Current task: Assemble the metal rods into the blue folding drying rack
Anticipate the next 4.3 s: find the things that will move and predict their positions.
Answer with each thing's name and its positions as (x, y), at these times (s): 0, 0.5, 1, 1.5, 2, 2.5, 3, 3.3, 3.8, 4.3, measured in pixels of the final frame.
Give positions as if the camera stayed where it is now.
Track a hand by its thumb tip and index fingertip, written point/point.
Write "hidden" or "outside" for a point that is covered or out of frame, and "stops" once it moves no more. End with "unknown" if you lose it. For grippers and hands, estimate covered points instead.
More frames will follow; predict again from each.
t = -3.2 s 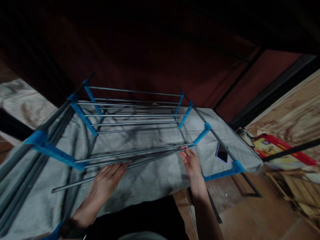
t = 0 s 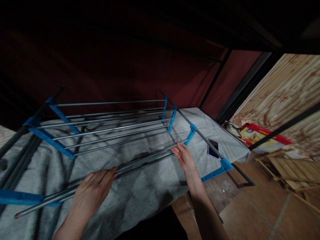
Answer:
grey metal rod: (127, 167) (128, 169) (128, 169) (127, 169) (127, 170) (133, 163) (134, 163) (124, 165) stops
left hand: (113, 177)/(118, 170) (113, 179)/(117, 172) (102, 184)/(106, 177) (89, 194)/(92, 189) (90, 190)/(95, 185) (94, 180)/(95, 176) (95, 180)/(94, 177) (96, 179)/(95, 174) (95, 180)/(99, 169) (91, 179)/(103, 164)
right hand: (177, 143)/(181, 148) (177, 143)/(180, 147) (177, 143)/(181, 147) (177, 144)/(180, 147) (177, 144)/(181, 146) (177, 146)/(180, 146) (178, 145)/(180, 146) (183, 143)/(183, 144) (187, 142)/(190, 135) (186, 142)/(191, 136)

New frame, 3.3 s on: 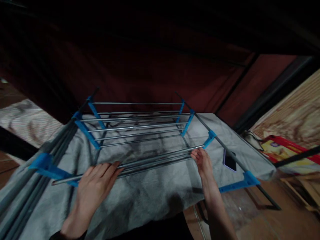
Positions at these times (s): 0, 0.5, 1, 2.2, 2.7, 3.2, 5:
grey metal rod: (142, 162) (144, 161) (144, 160) (143, 162) (150, 161) (151, 162) (153, 161)
left hand: (120, 170)/(119, 166) (119, 171)/(122, 162) (116, 170)/(127, 158) (119, 172)/(123, 165) stops
right hand: (199, 148)/(198, 149) (203, 148)/(207, 141) (202, 148)/(207, 142) (203, 148)/(206, 143) (202, 149)/(206, 148) (196, 157)/(207, 145) (160, 164)/(150, 158)

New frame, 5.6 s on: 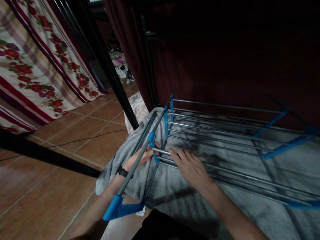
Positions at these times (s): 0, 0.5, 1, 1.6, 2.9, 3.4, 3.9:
grey metal rod: (220, 169) (219, 169) (218, 168) (222, 171) (218, 167) (210, 165) (210, 164)
left hand: (152, 149)/(159, 149) (151, 145)/(159, 150) (155, 145)/(163, 147) (160, 152)/(161, 150) (159, 149)/(157, 147) unknown
right hand: (181, 159)/(169, 151) (182, 160)/(169, 151) (184, 160)/(170, 151) (183, 162)/(170, 153) (214, 175)/(210, 164) outside/(317, 195) outside/(309, 190)

